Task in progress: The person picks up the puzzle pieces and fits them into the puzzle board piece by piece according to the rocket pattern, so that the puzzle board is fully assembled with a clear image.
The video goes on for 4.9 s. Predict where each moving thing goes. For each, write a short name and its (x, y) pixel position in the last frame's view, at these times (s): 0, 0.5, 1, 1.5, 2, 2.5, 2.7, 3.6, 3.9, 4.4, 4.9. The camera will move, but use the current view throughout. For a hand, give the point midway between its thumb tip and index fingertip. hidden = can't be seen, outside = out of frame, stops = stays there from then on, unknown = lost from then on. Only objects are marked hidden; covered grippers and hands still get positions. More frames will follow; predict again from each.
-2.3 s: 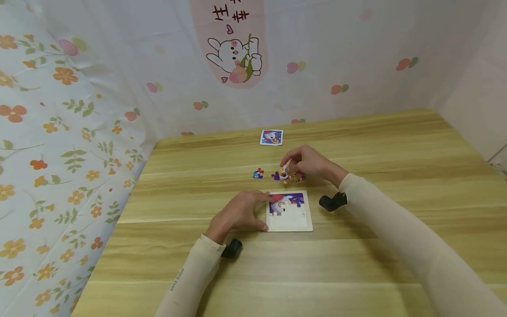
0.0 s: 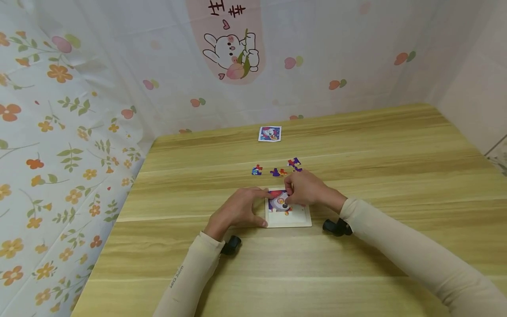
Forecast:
purple and red puzzle piece: (294, 162) (294, 162) (294, 162) (293, 162) (293, 164) (292, 163) (291, 163) (291, 164) (293, 165) (297, 183) (296, 201)
right hand: (292, 200) (297, 194) (304, 182) (300, 164) (296, 159) (295, 161) (296, 159) (291, 164) (298, 162) (301, 177) (300, 195)

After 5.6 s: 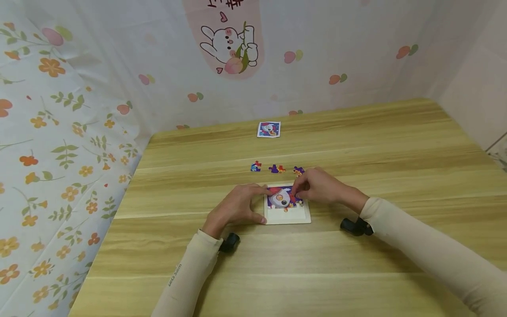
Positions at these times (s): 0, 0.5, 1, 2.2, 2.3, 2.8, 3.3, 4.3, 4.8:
blue and red corner puzzle piece: (256, 166) (256, 166) (256, 166) (256, 166) (256, 166) (256, 166) (256, 166) (260, 170) (269, 176)
right hand: (298, 197) (298, 200) (298, 201) (297, 204) (297, 203) (291, 192) (265, 166) (264, 164) (273, 170)

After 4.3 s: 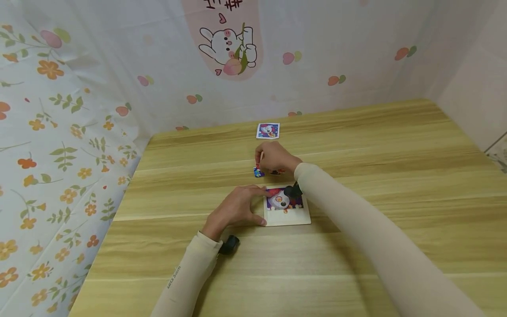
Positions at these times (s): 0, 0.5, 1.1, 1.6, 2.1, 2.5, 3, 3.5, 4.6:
blue and red corner puzzle piece: (258, 172) (267, 178) (276, 204) (273, 214) stops
right hand: (263, 166) (271, 173) (280, 199) (276, 208) (274, 209) (273, 213) (273, 214) (275, 212) (276, 207)

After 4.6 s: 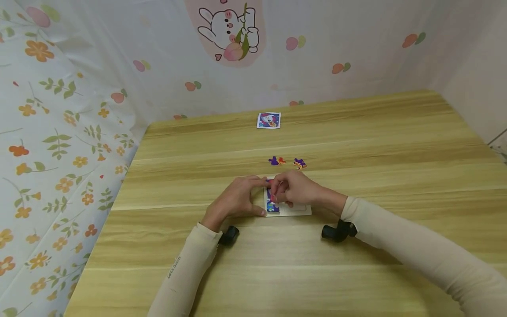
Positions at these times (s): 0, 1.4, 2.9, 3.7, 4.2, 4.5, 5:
purple and orange edge puzzle piece: (276, 161) (276, 161) (276, 161) (276, 160) (276, 163) (278, 165) (287, 189)
right hand: (278, 199) (277, 208) (280, 202) (283, 163) (283, 159) (286, 162) (292, 186)

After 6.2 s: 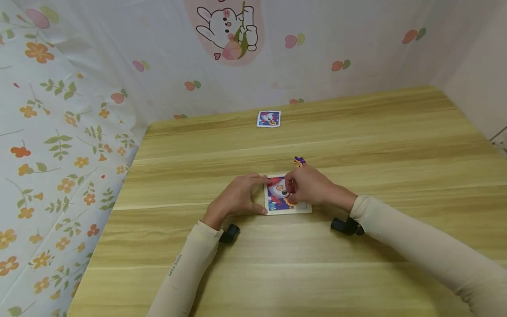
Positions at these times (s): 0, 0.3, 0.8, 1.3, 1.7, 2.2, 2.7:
purple and yellow corner puzzle piece: (299, 161) (299, 161) (299, 161) (299, 161) (301, 163) (300, 173) (301, 200)
right hand: (292, 199) (293, 199) (303, 171) (305, 164) (307, 159) (307, 170) (312, 192)

